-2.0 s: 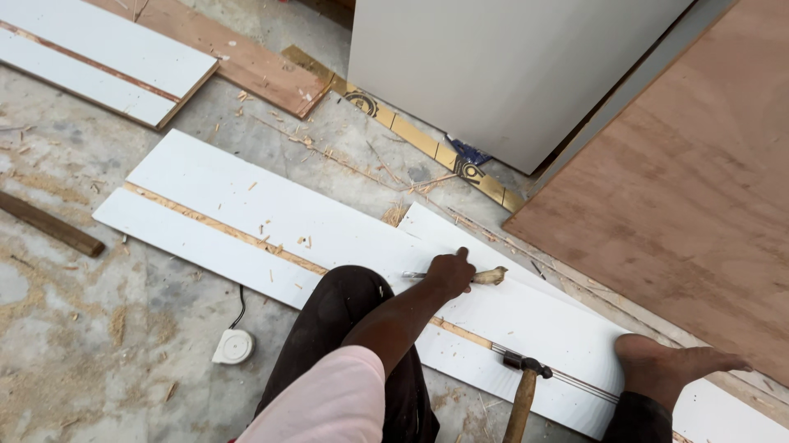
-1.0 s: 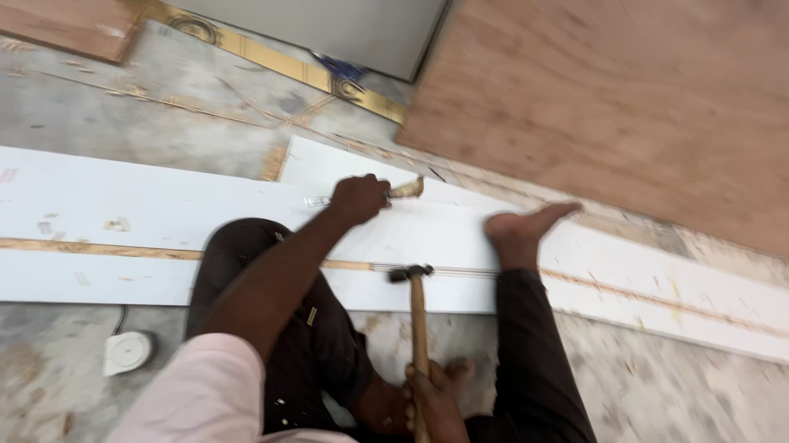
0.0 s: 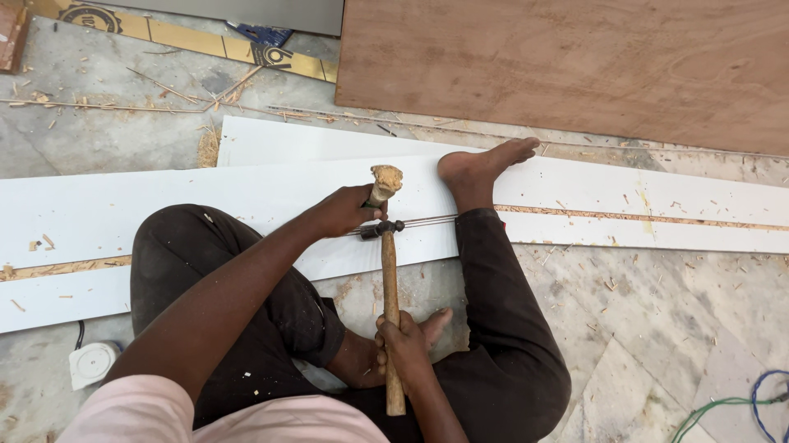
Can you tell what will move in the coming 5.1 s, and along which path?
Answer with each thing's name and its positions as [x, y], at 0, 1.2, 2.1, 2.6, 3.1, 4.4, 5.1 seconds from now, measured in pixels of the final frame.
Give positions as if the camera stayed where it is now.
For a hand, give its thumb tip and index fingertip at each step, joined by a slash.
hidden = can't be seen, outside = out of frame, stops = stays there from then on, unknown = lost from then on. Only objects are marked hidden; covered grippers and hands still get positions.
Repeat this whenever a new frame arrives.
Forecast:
wooden-handled chisel: [378, 196] [373, 202] [376, 197] [363, 201] [374, 203] stops
ball-peen hammer with wooden handle: [391, 299] [393, 298] [393, 295] [393, 295] [428, 284] [601, 224] [460, 279]
right hand: [379, 320]/[380, 323] [381, 319]/[382, 322] [382, 318]/[383, 320] [382, 318]/[382, 319] [411, 314]/[412, 312] [502, 310]/[507, 307] [453, 322]/[454, 308]

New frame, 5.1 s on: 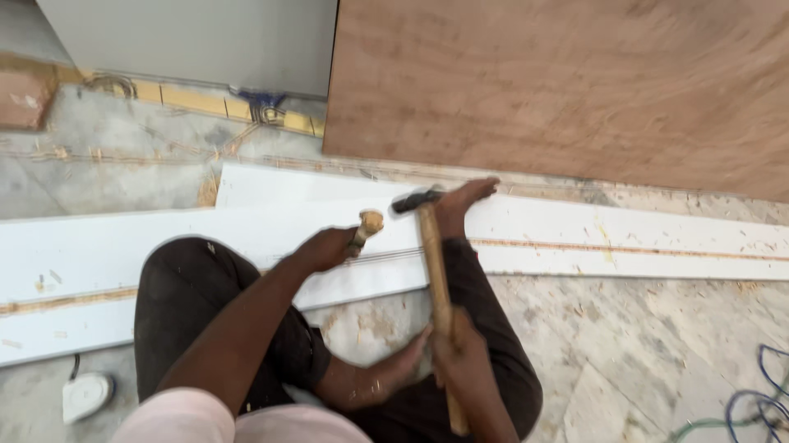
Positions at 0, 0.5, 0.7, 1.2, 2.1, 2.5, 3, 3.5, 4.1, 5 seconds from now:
wooden-handled chisel: [361, 235] [369, 227] [370, 216] [364, 212] [344, 231] [342, 229] [351, 234] [352, 228] [363, 222] [378, 234]
ball-peen hammer with wooden handle: [439, 290] [462, 287] [460, 300] [435, 315] [431, 318] [431, 318] [432, 311] [417, 288] [436, 285] [430, 309]
left hand: [359, 247]/[357, 237] [362, 244]/[362, 236] [361, 235]/[362, 231] [368, 226]/[362, 220] [353, 242]/[344, 242] [352, 242]/[343, 241] [355, 246]/[345, 241] [356, 242]/[349, 233] [360, 241]/[357, 229] [361, 245]/[365, 236]
right hand: [434, 329]/[435, 318] [446, 322]/[444, 320] [443, 331]/[441, 328] [422, 341]/[419, 338] [418, 344]/[417, 339] [418, 344]/[417, 339] [422, 345]/[419, 336] [410, 330]/[414, 321] [425, 322]/[426, 316] [416, 336]/[416, 335]

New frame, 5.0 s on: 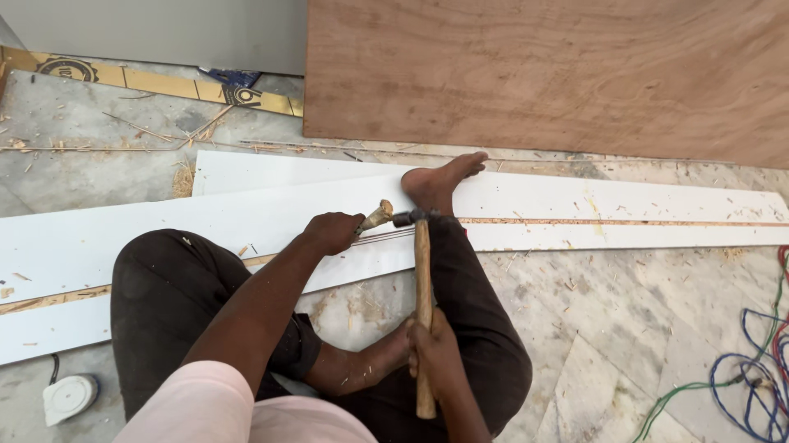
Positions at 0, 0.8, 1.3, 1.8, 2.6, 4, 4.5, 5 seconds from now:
wooden-handled chisel: [370, 221] [363, 218] [367, 223] [369, 226] [353, 223] [357, 225] [356, 214] [348, 212]
ball-peen hammer with wooden handle: [424, 295] [418, 312] [452, 292] [455, 276] [427, 295] [435, 287] [412, 298] [399, 302]
left hand: [354, 233]/[358, 224] [358, 236]/[354, 223] [356, 242]/[355, 228] [355, 244]/[356, 230] [344, 240]/[342, 229] [341, 238]/[345, 229] [354, 233]/[351, 225] [351, 227]/[348, 222]
right hand: [411, 323]/[411, 322] [406, 338]/[404, 340] [434, 324]/[431, 324] [436, 308]/[434, 302] [413, 321]/[410, 320] [419, 317]/[418, 311] [398, 324]/[398, 323] [390, 324]/[391, 326]

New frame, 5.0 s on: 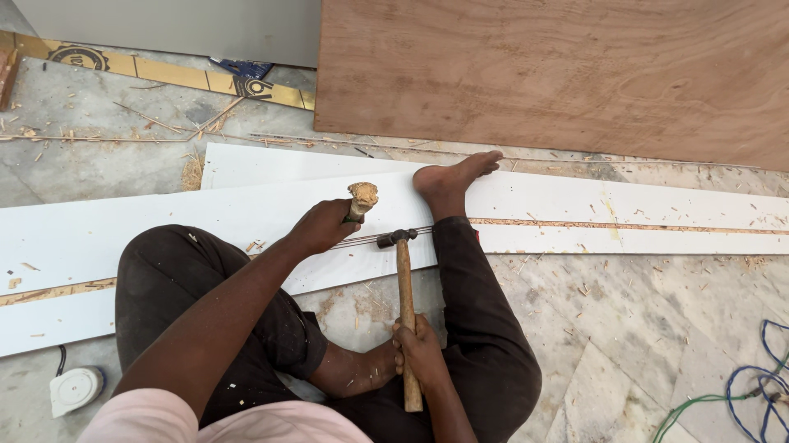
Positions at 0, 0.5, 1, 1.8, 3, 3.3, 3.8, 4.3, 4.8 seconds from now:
wooden-handled chisel: [356, 210] [353, 205] [350, 199] [360, 206] [355, 199] [360, 202] [363, 209] [376, 214] [373, 209]
ball-peen hammer with wooden handle: [406, 303] [407, 301] [408, 298] [408, 299] [425, 272] [613, 201] [546, 223] [490, 246] [447, 296]
right hand: [395, 325]/[397, 327] [396, 322]/[398, 324] [396, 321]/[398, 319] [397, 319]/[396, 319] [425, 294]/[430, 296] [505, 281]/[507, 283] [481, 287]/[485, 284] [453, 295]/[459, 292] [434, 326]/[428, 319]

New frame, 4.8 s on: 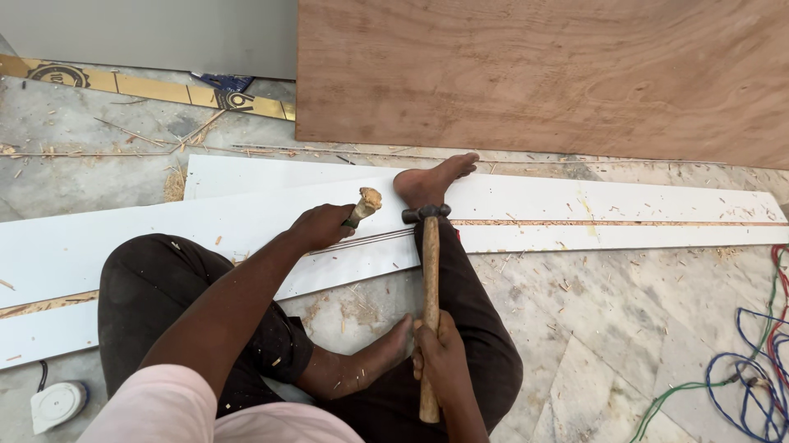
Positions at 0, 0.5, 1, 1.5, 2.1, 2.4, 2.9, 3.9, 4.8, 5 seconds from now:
wooden-handled chisel: [357, 214] [342, 215] [340, 219] [353, 221] [369, 226] [368, 232] [349, 219] [343, 210] [354, 218] [355, 217]
ball-peen hammer with wooden handle: [432, 295] [419, 296] [399, 277] [435, 267] [446, 271] [429, 280] [427, 291] [405, 301] [445, 254] [411, 270]
right hand: [420, 325]/[415, 318] [409, 327]/[405, 321] [399, 314]/[409, 308] [420, 310]/[421, 303] [427, 306]/[426, 301] [418, 308]/[417, 306] [413, 318]/[410, 319] [395, 327]/[396, 330] [425, 308]/[436, 296] [414, 308]/[421, 302]

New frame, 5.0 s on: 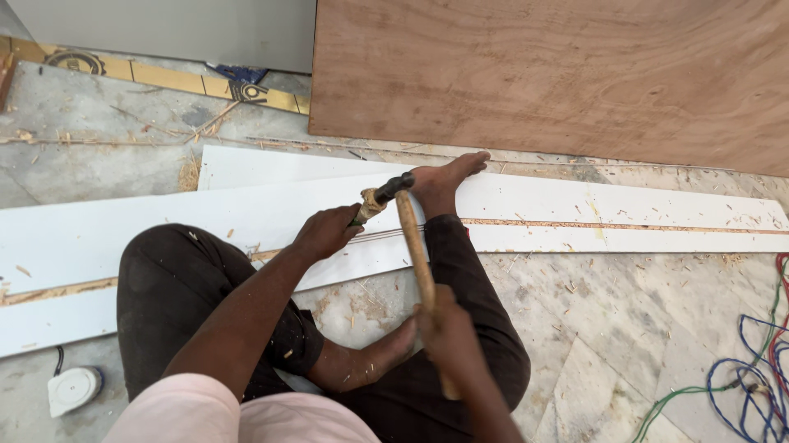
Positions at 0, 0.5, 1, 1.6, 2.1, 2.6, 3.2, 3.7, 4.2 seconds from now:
wooden-handled chisel: [364, 213] [368, 206] [365, 214] [356, 202] [348, 208] [335, 211] [343, 210] [346, 207] [355, 212]
ball-peen hammer with wooden handle: [420, 266] [422, 264] [500, 240] [470, 266] [446, 274] [417, 250] [395, 265] [426, 245] [430, 236]
left hand: [362, 229]/[358, 215] [362, 223]/[359, 207] [361, 229]/[357, 218] [361, 219]/[356, 209] [353, 221]/[348, 210] [342, 220]/[331, 216] [348, 221]/[341, 207] [349, 224]/[342, 205] [354, 228]/[349, 210]
right hand: [422, 304]/[429, 299] [444, 282]/[451, 274] [456, 292]/[463, 286] [450, 303]/[449, 297] [430, 311]/[430, 299] [400, 301]/[416, 286] [394, 301]/[406, 292] [417, 292]/[425, 284] [419, 289]/[427, 280]

